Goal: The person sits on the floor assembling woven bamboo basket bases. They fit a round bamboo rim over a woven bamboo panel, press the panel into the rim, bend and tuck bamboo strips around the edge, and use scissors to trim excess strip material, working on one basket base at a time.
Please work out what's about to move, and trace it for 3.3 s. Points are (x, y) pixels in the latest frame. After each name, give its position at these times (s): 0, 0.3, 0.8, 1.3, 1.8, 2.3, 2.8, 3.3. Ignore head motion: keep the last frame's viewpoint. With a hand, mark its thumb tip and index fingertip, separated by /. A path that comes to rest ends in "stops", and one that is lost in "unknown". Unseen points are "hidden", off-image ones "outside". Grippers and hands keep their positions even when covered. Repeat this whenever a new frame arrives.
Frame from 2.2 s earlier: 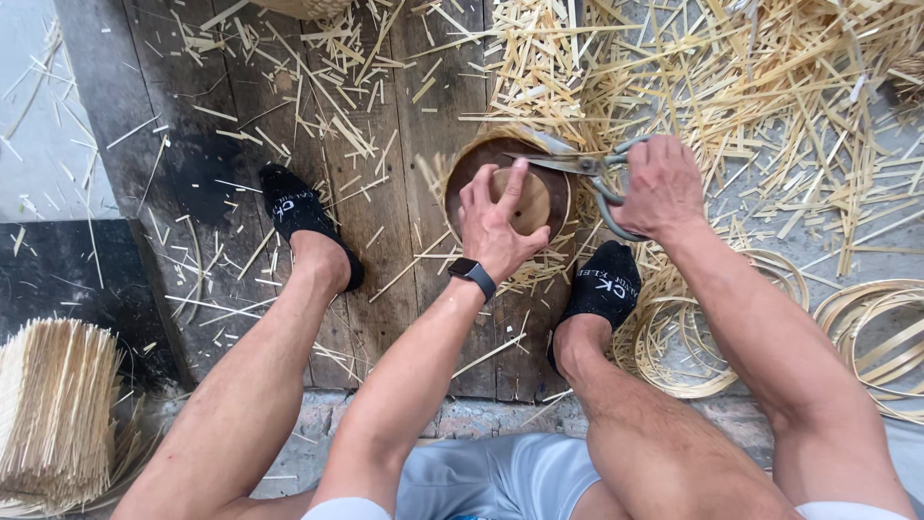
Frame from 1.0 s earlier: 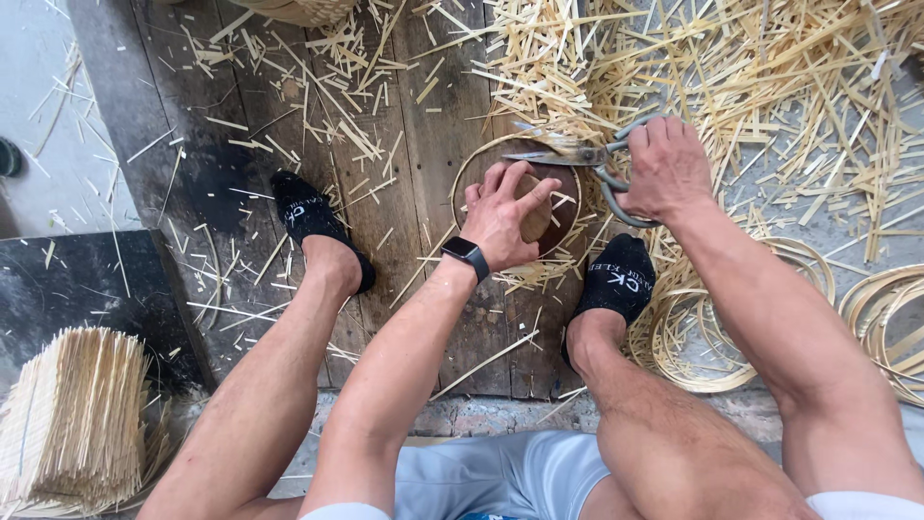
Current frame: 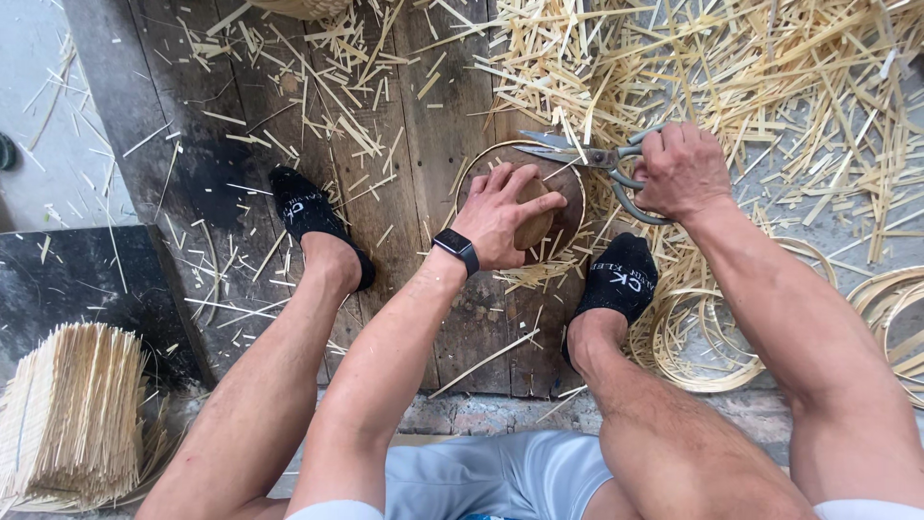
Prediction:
large metal scissors: (603, 157) (595, 155) (619, 158) (645, 146) (693, 105) stops
round wooden mold with knob: (525, 202) (525, 201) (520, 199) (523, 206) (541, 220) (535, 214) (534, 190) (527, 183)
round woven bamboo basket base: (521, 202) (520, 201) (517, 199) (521, 206) (542, 217) (537, 213) (537, 196) (516, 179)
left hand: (516, 256)/(563, 201) (515, 256)/(562, 199) (540, 243)/(556, 168) (534, 254)/(559, 186) (542, 152)/(532, 147) (479, 201)/(474, 204) (491, 220)/(496, 217) (492, 222)/(487, 192)
right hand: (646, 164)/(660, 156) (615, 182)/(653, 147) (657, 164)/(670, 156) (659, 168)/(694, 170) (585, 198)/(592, 194) (591, 222)/(592, 214) (594, 219)/(591, 223) (584, 203)/(604, 177)

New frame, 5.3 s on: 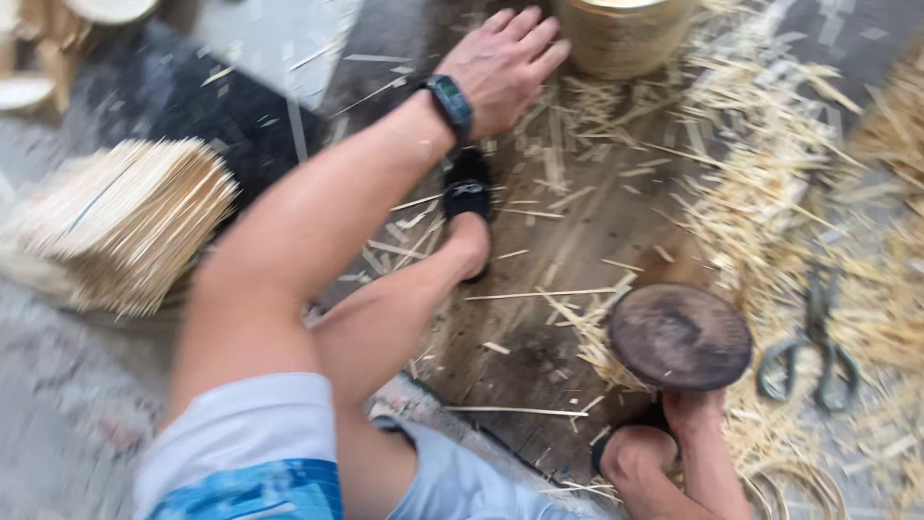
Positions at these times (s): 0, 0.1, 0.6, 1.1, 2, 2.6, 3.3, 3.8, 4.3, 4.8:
large metal scissors: (814, 335) (814, 335) (814, 335) (814, 335) (814, 335) (814, 335) (850, 368) (407, 167) (734, 180) (829, 406)
round wooden mold with knob: (679, 337) (676, 311) (672, 343) stops
stack of woven bamboo panels: (123, 220) (123, 220) (157, 201) (166, 201) (156, 217) (329, 177) (340, 139) (322, 138) stops
thin green tie string: (92, 204) (92, 204) (98, 177) (102, 157) (123, 182) (216, 157) (343, 122) (326, 124) hidden hidden
left hand: (532, 88)/(556, 46) (382, 108)/(384, 81) (100, 190)/(90, 192) (114, 179)/(110, 185) (155, 200)/(117, 217) (320, 193)/(295, 195) (370, 173)/(340, 166) (376, 171)/(346, 158) (231, 217)/(240, 236) (395, 93)/(383, 108)
right hand: (707, 346)/(693, 330) (695, 323)/(674, 311) (678, 322)/(676, 320) (679, 361)/(676, 365) (647, 440)/(636, 448) (785, 422)/(822, 423) (794, 390)/(812, 403) (402, 176)/(435, 208) (724, 217)/(758, 237) (804, 397)/(821, 433)

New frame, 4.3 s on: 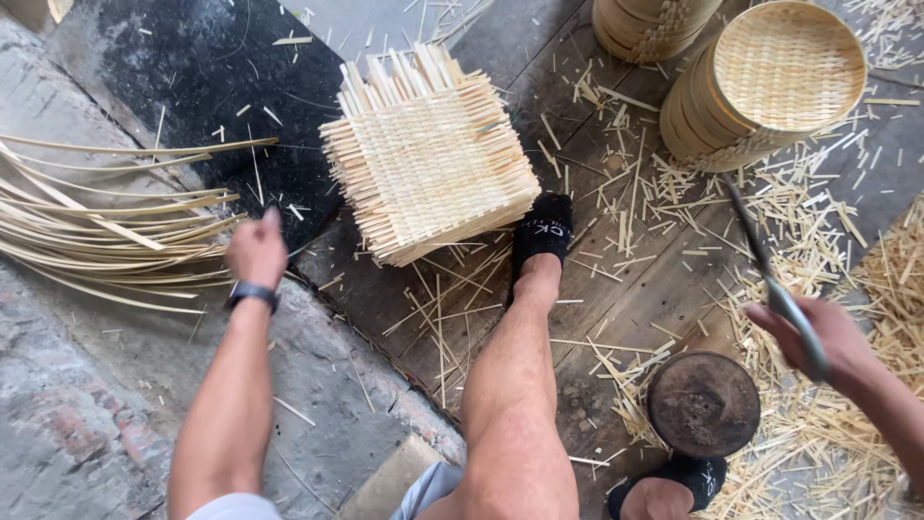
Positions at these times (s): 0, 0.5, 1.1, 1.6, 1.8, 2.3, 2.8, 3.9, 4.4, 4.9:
large metal scissors: (775, 289) (795, 480) (782, 506) (752, 477) (763, 489) stops
square woven bamboo panel: hidden hidden hidden hidden hidden hidden (440, 186) (527, 154) (436, 162) (578, 287)
left hand: (264, 205)/(264, 227) (484, 130)/(462, 139) (804, 78)/(783, 83) (544, 122)/(526, 97) (551, 181)/(536, 173) (681, 317)/(693, 271) (382, 250)/(371, 193) (485, 201)/(507, 170) (434, 240)/(422, 200) (524, 169)/(566, 147)
right hand: (753, 315)/(774, 336) (764, 467)/(771, 498) (728, 492)/outside (709, 493)/(723, 500) (733, 503)/(736, 502) (733, 500)/(713, 501) (810, 468)/(811, 453) (682, 398)/(674, 394) (686, 424)/(678, 416) (725, 434)/(703, 421)

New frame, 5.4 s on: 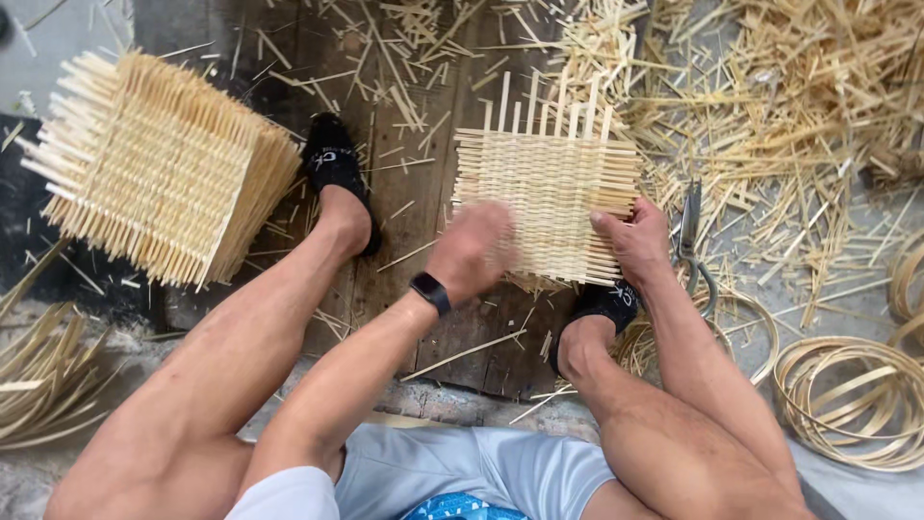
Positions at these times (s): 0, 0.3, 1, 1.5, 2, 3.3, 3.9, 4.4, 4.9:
square woven bamboo panel: (543, 195) (543, 209) (538, 219) (530, 194) stops
round bamboo rim: hidden hidden hidden (712, 352) (679, 253) (547, 167) (591, 313) (556, 170) (537, 192)
left hand: (504, 248)/(499, 209) (478, 211)/(467, 195) (430, 210)/(397, 179) (388, 179)/(352, 157) (563, 178)/(587, 164) (442, 102)/(448, 140) (503, 145)/(502, 235) (435, 122)/(474, 137) (456, 139)/(465, 164)
right hand: (591, 217)/(597, 202) (587, 231)/(596, 215) (694, 308)/(712, 305) (704, 375)/(705, 366) (767, 170)/(747, 160) (528, 253)/(517, 231) (540, 245)/(530, 234) (695, 142)/(640, 160) (612, 193)/(604, 193)

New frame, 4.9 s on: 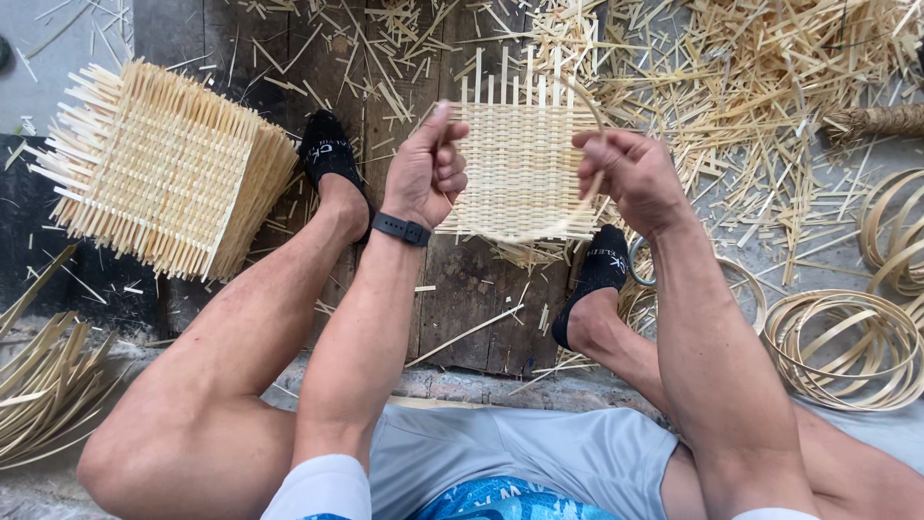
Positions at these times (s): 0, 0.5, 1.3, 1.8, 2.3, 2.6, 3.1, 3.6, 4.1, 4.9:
large metal scissors: (665, 227) (665, 227) (665, 227) (665, 227) (665, 227) (665, 227) (665, 227) (659, 238) (657, 203) (605, 193)
round wooden mold with knob: hidden hidden hidden hidden hidden hidden (536, 164) (513, 165) (522, 179) (531, 186)
square woven bamboo panel: (520, 165) (520, 165) (516, 173) (525, 171) (525, 163) (519, 169) (555, 140) (530, 160) (539, 163) (542, 172)
round bamboo rim: (523, 156) (513, 177) (513, 176) (523, 187) (522, 187) (515, 198) (538, 145) (511, 168) (520, 180) (527, 187)
left hand: (445, 112)/(455, 136) (456, 171)/(450, 162) (458, 170)/(450, 166) (507, 138)/(505, 123) (517, 129)/(515, 129) (512, 130)/(510, 137) (522, 166)/(506, 146) (535, 195)/(492, 139) (530, 226)/(552, 155) (528, 228)/(552, 166)
right hand: (591, 151)/(584, 153) (567, 173)/(571, 164) (567, 179)/(572, 168) (503, 228)/(514, 172) (505, 183)/(511, 149) (530, 142)/(525, 145) (739, 209)/(741, 212) (645, 277)/(660, 267) (623, 225)/(625, 229) (622, 211)/(640, 208)

